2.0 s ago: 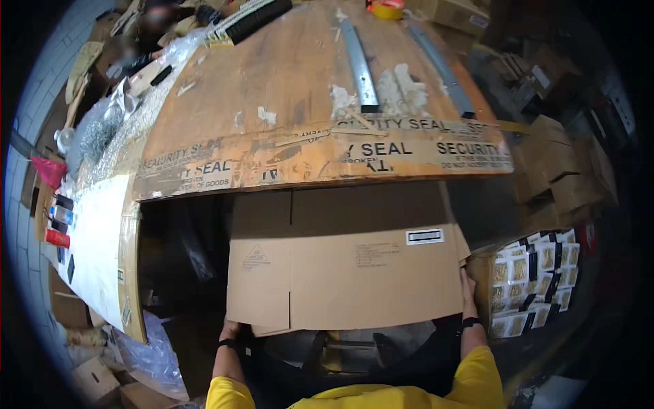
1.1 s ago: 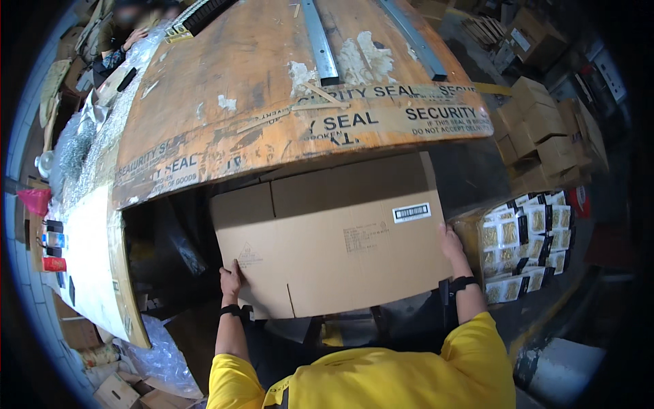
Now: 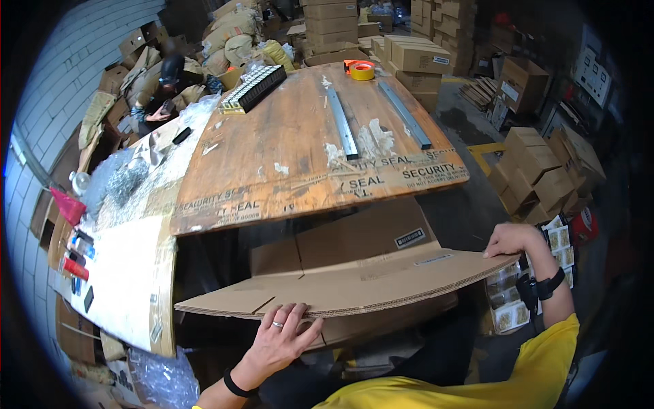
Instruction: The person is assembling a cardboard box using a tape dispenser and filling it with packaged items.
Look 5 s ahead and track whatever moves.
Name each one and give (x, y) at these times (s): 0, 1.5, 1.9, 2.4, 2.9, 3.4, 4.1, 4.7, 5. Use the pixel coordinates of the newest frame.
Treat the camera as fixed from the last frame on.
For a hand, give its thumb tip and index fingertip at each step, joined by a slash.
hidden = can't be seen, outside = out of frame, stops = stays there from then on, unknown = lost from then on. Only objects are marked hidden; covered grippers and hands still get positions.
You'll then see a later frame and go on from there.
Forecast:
brown cardboard box: (347, 286) (320, 218) (320, 218) (320, 218) (320, 218) (367, 221) (398, 265) (380, 271) (339, 281)
orange tape dispenser with yellow tape roll: (360, 70) (350, 78) (348, 32) (358, 265) (345, 339) (413, 328) (406, 308) (405, 332) (453, 354)
left hand: (305, 335)/(317, 321) (269, 196)/(281, 175) (265, 168)/(270, 160) (355, 331)/(349, 283) (334, 344)/(334, 335) (308, 228)/(313, 197) (320, 291)/(317, 280) (316, 266)/(305, 260) (213, 239)/(210, 232)
right hand: (485, 252)/(488, 247) (363, 97)/(364, 89) (384, 60)/(389, 58) (352, 315)/(363, 303) (385, 334)/(392, 323) (406, 334)/(399, 317) (396, 315)/(403, 286) (424, 320)/(415, 300) (469, 343)/(462, 322)

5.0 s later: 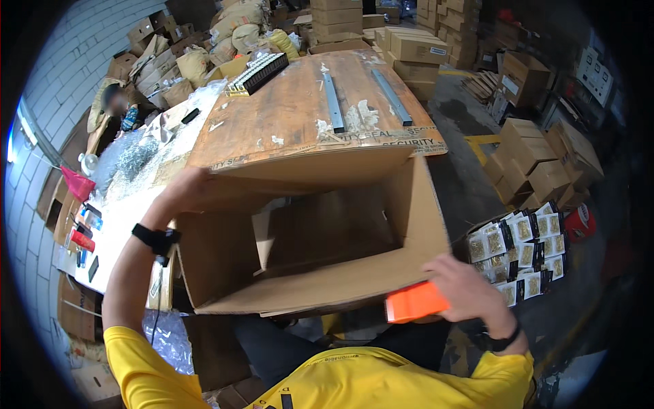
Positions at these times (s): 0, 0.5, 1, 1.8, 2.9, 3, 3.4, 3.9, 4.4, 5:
brown cardboard box: (317, 230) (333, 224) (329, 239) (328, 246) (335, 252) (337, 251) (341, 260) (331, 246) (328, 259) (328, 260)
orange tape dispenser with yellow tape roll: (417, 304) (449, 307) (461, 302) (414, 247) (465, 160) (475, 203) (443, 266) (421, 193) (416, 267) (451, 231)
left hand: (214, 194)/(211, 189) (215, 188)/(221, 170) (284, 316)/(299, 299) (203, 294)/(224, 281) (281, 282)/(272, 258) (282, 279)/(273, 256) (261, 271)/(241, 238) (259, 261)/(253, 251) (250, 247)/(228, 224) (254, 253)/(248, 233)
right hand: (442, 306)/(433, 281) (457, 315)/(459, 289) (477, 300)/(459, 273) (432, 247)/(405, 233) (488, 169)/(478, 152) (494, 205)/(476, 186) (454, 276)/(451, 246) (437, 201)/(440, 178) (426, 268)/(421, 248) (459, 241)/(454, 210)

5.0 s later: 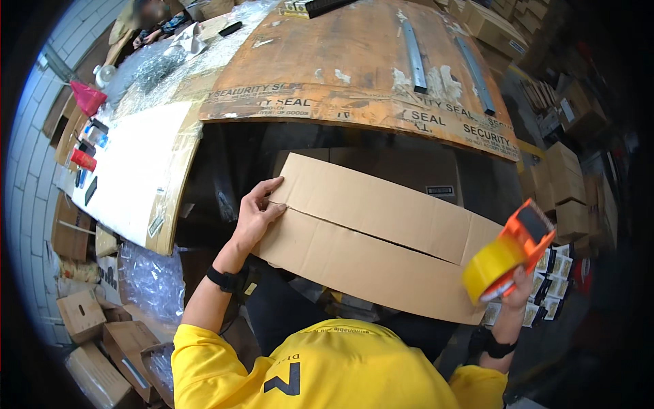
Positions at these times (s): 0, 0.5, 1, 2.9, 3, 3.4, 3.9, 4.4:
orange tape dispenser with yellow tape roll: (508, 254) (468, 244) (430, 249) (462, 264) (460, 264) (440, 277) (422, 301) (406, 293)
left hand: (287, 208)/(283, 180) (296, 196)/(283, 166) (295, 196)/(282, 168) (463, 247)/(474, 229) (464, 248)/(474, 230) (435, 217)/(435, 216) (442, 223)/(445, 224) (370, 170)/(379, 170)
right hand: (513, 269)/(516, 231) (469, 261)/(493, 210) (433, 269)/(433, 243) (488, 258)/(469, 229) (487, 257)/(467, 229) (475, 268)/(443, 258) (441, 279)/(398, 292) (438, 288)/(396, 276)

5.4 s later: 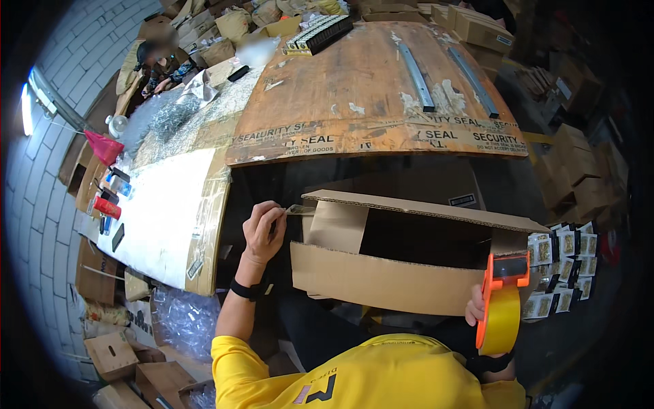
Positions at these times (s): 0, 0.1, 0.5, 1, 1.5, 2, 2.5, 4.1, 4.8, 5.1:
brown cardboard box: (409, 251) (409, 251) (406, 250) (410, 251) (410, 251) (403, 247) (420, 256) (397, 250) (400, 260) (414, 262)
orange tape dispenser with yellow tape roll: (503, 303) (498, 310) (466, 309) (458, 284) (533, 222) (472, 254) (528, 249) (460, 260) (417, 257) (416, 256)
left hand: (283, 212)/(282, 208) (294, 218)/(294, 213) (303, 241)/(304, 229) (287, 243)/(302, 231) (309, 246)/(312, 244) (312, 229)/(319, 223) (313, 225)/(321, 227) (426, 246)/(435, 245) (303, 237)/(303, 238) (304, 238)/(304, 237)
right hand: (516, 291)/(484, 291) (513, 299)/(482, 297) (491, 308)/(465, 291) (477, 285)/(453, 274) (561, 231)/(537, 192) (489, 255)/(476, 226) (543, 255)/(538, 233) (471, 277)/(457, 260) (439, 273)/(413, 255) (434, 272)/(412, 253)

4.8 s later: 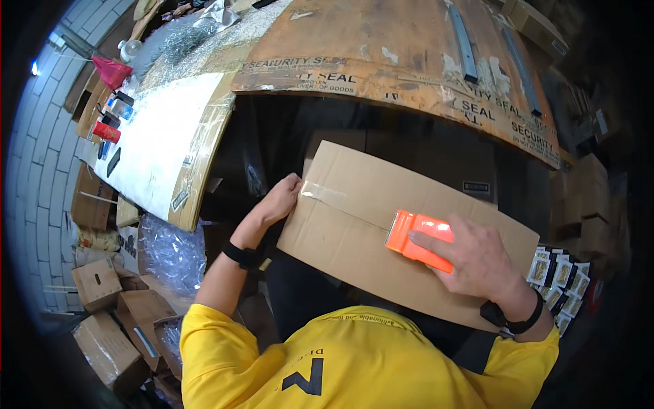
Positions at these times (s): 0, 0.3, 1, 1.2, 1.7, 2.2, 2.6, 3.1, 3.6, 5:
brown cardboard box: (399, 233) (412, 240) (412, 232) (485, 251) (458, 235) (444, 232) (444, 232) (444, 232) (444, 232) (416, 206)
orange tape dispenser with yellow tape roll: (421, 240) (431, 240) (540, 290) (537, 292) (517, 340) (526, 342) (512, 342) (461, 378) (470, 349) (478, 327)
left hand: (301, 183)/(302, 184) (302, 186)/(302, 184) (325, 170)/(310, 155) (482, 294)/(510, 269) (501, 293)/(498, 273) (550, 282)/(519, 294) (528, 286)/(523, 291) (541, 196)/(534, 200) (515, 198)/(523, 174) (315, 174)/(320, 152)
right hand: (439, 265)/(417, 238) (433, 261)/(417, 235) (537, 305)/(533, 288) (533, 306)/(529, 289) (511, 344)/(524, 329) (502, 350)/(529, 343) (484, 356)/(514, 344) (439, 388)/(467, 377) (447, 361)/(470, 345) (471, 338)/(483, 291)

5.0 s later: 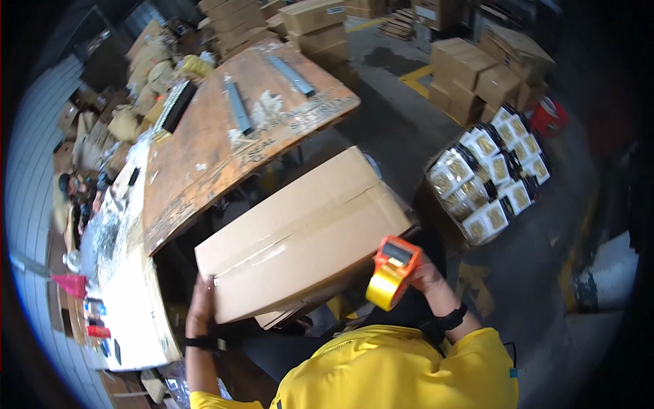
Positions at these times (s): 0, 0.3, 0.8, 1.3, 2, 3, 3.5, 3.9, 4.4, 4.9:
brown cardboard box: (301, 235) (336, 215) (330, 237) (330, 237) (330, 237) (330, 237) (330, 237) (330, 237) (317, 233) (312, 239)
orange tape dispenser with yellow tape roll: (393, 272) (429, 219) (324, 332) (347, 372) (340, 363) (265, 340) (160, 325) (154, 328) stops
left hand: (208, 272)/(207, 257) (262, 280)/(252, 268) (269, 297)/(296, 305) (214, 250)/(219, 254) (233, 237)/(236, 242) (261, 313)/(265, 307) (311, 353)/(321, 345) (343, 359)/(353, 339) (299, 316)/(312, 315) (297, 314)/(309, 322)
right hand: (408, 282)/(386, 242) (438, 237)/(429, 207) (345, 349)/(323, 322) (357, 389)/(340, 365) (349, 378)/(335, 356) (273, 345)/(257, 321) (150, 319)/(164, 312) (199, 259)/(199, 238) (323, 246)/(309, 213) (250, 266)/(247, 259)

